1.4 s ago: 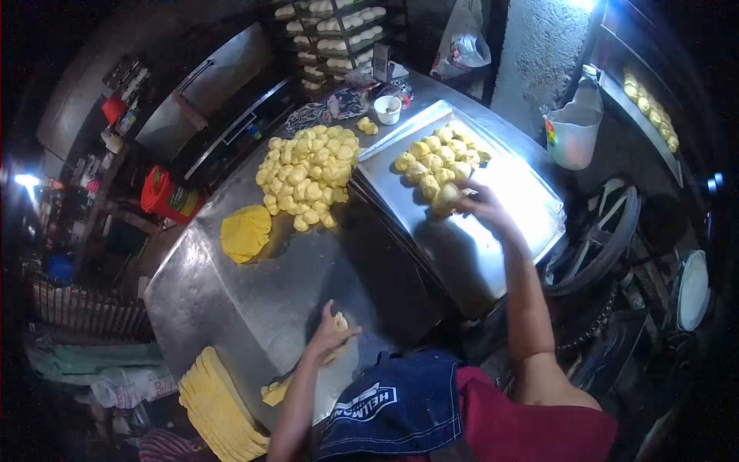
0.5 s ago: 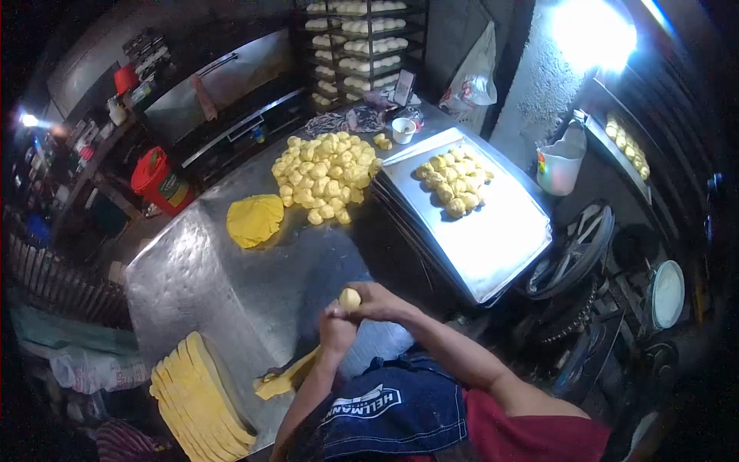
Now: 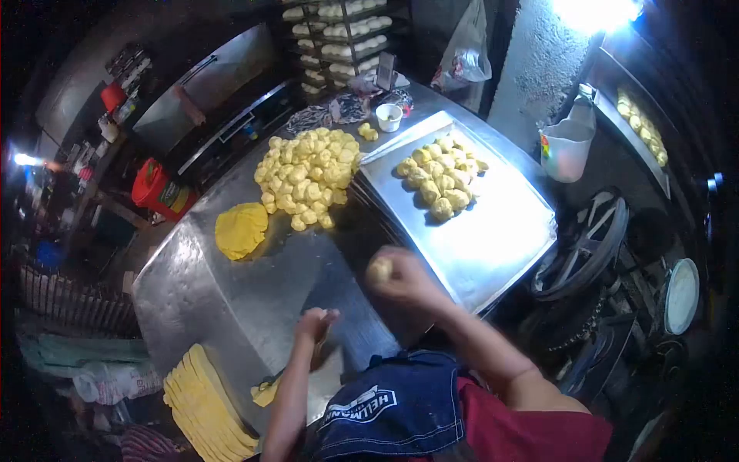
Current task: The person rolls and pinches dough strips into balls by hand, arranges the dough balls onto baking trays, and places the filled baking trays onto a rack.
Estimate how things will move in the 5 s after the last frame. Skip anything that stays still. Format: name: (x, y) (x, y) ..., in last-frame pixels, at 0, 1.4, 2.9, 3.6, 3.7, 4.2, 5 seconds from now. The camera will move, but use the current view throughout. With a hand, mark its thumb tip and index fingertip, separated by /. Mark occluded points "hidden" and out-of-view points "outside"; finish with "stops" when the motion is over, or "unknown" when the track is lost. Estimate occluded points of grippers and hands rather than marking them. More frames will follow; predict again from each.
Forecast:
yellow dough strip: (289, 375) (289, 380) (307, 363) (311, 336) (301, 323) (319, 352) (304, 364)
left hand: (336, 317)/(328, 314) (330, 341)/(319, 334) (297, 367)/(268, 351) (324, 340)/(295, 324) (301, 313)/(273, 302) (331, 362)/(318, 347) (346, 316)/(346, 314)
right hand: (372, 285)/(376, 272) (321, 338)/(331, 328) (337, 351)/(332, 326) (319, 317)/(314, 293) (306, 303)/(307, 280) (357, 335)/(343, 321) (325, 321)/(339, 309)

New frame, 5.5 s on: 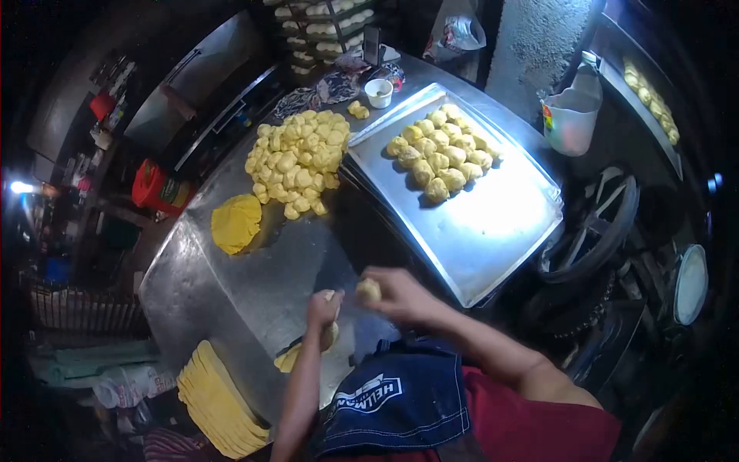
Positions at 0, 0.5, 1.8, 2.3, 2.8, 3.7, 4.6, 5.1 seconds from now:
yellow dough strip: (309, 346) (311, 348) (337, 330) (311, 356) (313, 355) (327, 343) (319, 341) (332, 325)
yellow dough ball: (368, 291) (447, 208) stops
left hand: (349, 311)/(342, 292) (355, 326)/(331, 293) (376, 315)/(351, 279) (349, 320)/(331, 295) (351, 325)/(343, 322) (362, 338)/(340, 300) (340, 310)/(338, 312) (346, 347)/(303, 324)
right hand: (362, 305)/(359, 287) (427, 225)/(442, 208) (472, 189)/(475, 182) (337, 336)/(331, 327) (336, 316)/(346, 305) (417, 207)/(441, 193) (340, 318)/(346, 308) (491, 168)/(504, 171)

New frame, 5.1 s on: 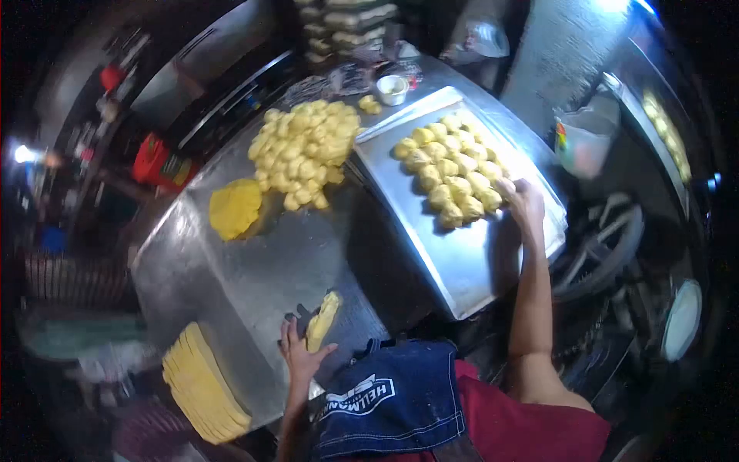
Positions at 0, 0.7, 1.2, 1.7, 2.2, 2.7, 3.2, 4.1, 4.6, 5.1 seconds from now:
yellow dough strip: (322, 321) (279, 311) (297, 334) (304, 342) (308, 332) (335, 318) (341, 319) (326, 337) (340, 318) (355, 330)
yellow dough ball: hidden hidden hidden hidden (306, 314) (462, 202) hidden hidden hidden hidden
yellow dough ball: hidden hidden hidden hidden hidden hidden hidden (329, 319) (412, 271) (461, 239)
left hand: (335, 345)/(293, 318) (254, 373)/(237, 364) (264, 367)/(248, 357) (311, 339)/(299, 324) (318, 323)/(313, 316) (358, 320)/(338, 306) (357, 331)/(340, 295) (335, 336)/(332, 330) (356, 324)/(347, 301) (364, 344)/(349, 290)
right hand: (500, 181)/(512, 185) (262, 313)/(255, 287) (312, 332)/(294, 319) (308, 330)/(302, 323) (296, 322)/(310, 313) (461, 216)/(457, 188) (501, 165)/(519, 167) (317, 334)/(331, 326) (406, 285)/(408, 261) (378, 295)/(391, 263)

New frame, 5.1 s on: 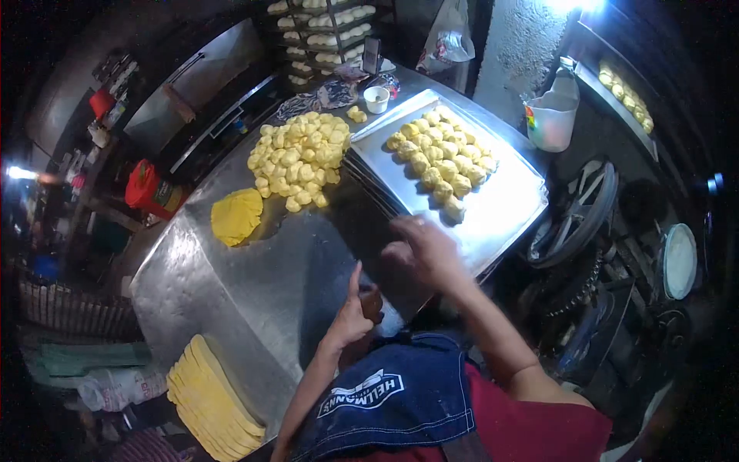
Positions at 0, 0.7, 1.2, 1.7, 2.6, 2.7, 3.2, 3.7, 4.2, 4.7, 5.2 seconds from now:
yellow dough strip: (369, 305) (371, 309) (367, 292) (374, 285) (345, 303) hidden hidden hidden hidden hidden hidden
long yellow dough strip: (226, 387) (226, 387) (226, 387) (226, 387) (226, 387) (226, 387) (226, 387) (226, 387) (233, 392) (243, 397) (289, 411)
yellow dough ball: hidden (375, 287) (465, 200) (472, 200) stops
yellow dough ball: hidden hidden hidden hidden (366, 305) (397, 273) hidden hidden hidden hidden hidden
left hand: (380, 319)/(360, 267) (380, 306)/(370, 308) (386, 302)/(367, 271) (388, 304)/(352, 252) (352, 298)/(347, 304) (336, 285)/(333, 298) (307, 347)/(310, 348) (261, 403)/(260, 407) (259, 406)/(262, 413) (261, 411)/(267, 414) (254, 433)/(241, 436)
right hand: (391, 254)/(400, 224) (365, 293)/(377, 289) (468, 204)/(462, 188) (385, 281)/(376, 266) (366, 313)/(370, 304) (391, 289)/(383, 273) (472, 180)/(481, 183) (244, 335)/(241, 328) (190, 354)/(197, 350) (258, 393)/(254, 383) (330, 371)/(299, 363)

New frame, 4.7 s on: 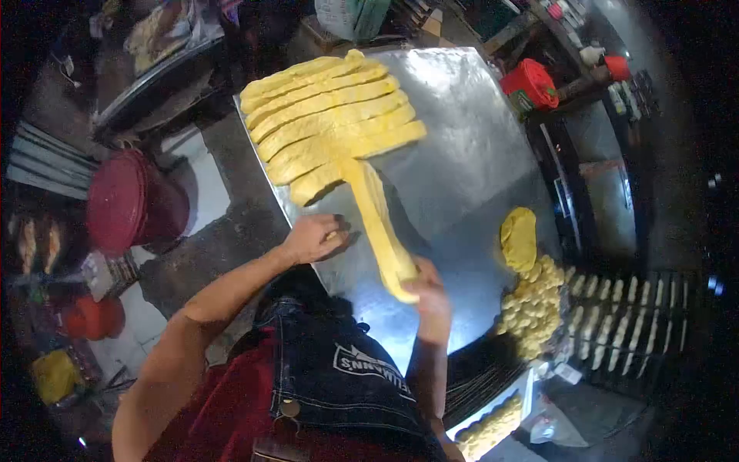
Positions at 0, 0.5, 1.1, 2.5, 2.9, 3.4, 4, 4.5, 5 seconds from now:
long yellow dough strip: (375, 225) (337, 271) (402, 301) (414, 316) (406, 315) (416, 326) (408, 312) (400, 306) (409, 312)
yellow dough ball: hidden hidden hidden hidden hidden hidden (445, 399) outside (470, 459)
left hand: (347, 239)/(334, 236) (320, 224)/(312, 191) (403, 273)/(386, 260) (431, 388)/(454, 384) (436, 376)/(437, 366) (435, 390)/(460, 384) (428, 385)/(431, 381) (419, 391)/(448, 366) (430, 387)/(470, 376)
right hand: (401, 285)/(397, 257) (381, 337)/(405, 317) (420, 347)/(430, 350) (446, 395)/(456, 389) (471, 456)/(467, 457) (452, 402)/(456, 395) (452, 396)/(443, 398) outside (453, 394)/(459, 387)

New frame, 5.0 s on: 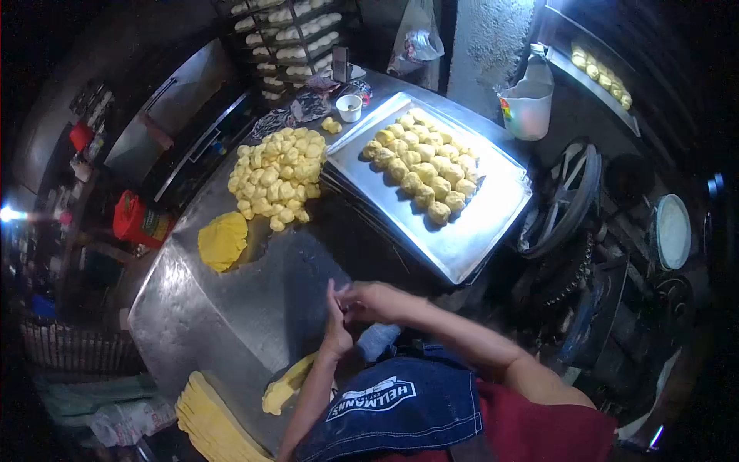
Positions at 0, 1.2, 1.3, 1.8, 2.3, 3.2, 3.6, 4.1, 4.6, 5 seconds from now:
metal baking tray: (431, 181) (431, 181) (431, 181) (430, 180) (425, 183) (408, 239) (494, 241) (591, 179) (601, 79) (594, 62)
long yellow dough strip: (300, 372) (309, 362) (306, 364) (313, 357) stops
yellow dough ball: hidden (425, 194) (466, 156) hidden hidden hidden hidden hidden hidden hidden
left hand: (366, 320)/(336, 281) (358, 299)/(343, 288) (370, 293)/(351, 273) (431, 248)/(423, 260) (416, 252)/(413, 240) (361, 349)/(358, 303) (323, 339)/(349, 282) (490, 171)/(518, 167) (407, 240)/(415, 235) (349, 303)/(351, 301)
right hand: (352, 313)/(347, 302) (413, 203)/(412, 188) (466, 161)/(461, 146) (496, 148)/(500, 154) (474, 171)/(485, 164) (510, 204)/(487, 223) (595, 429)/(587, 355) (596, 327)/(618, 300) (634, 141)/(636, 135) (636, 104)/(629, 103)

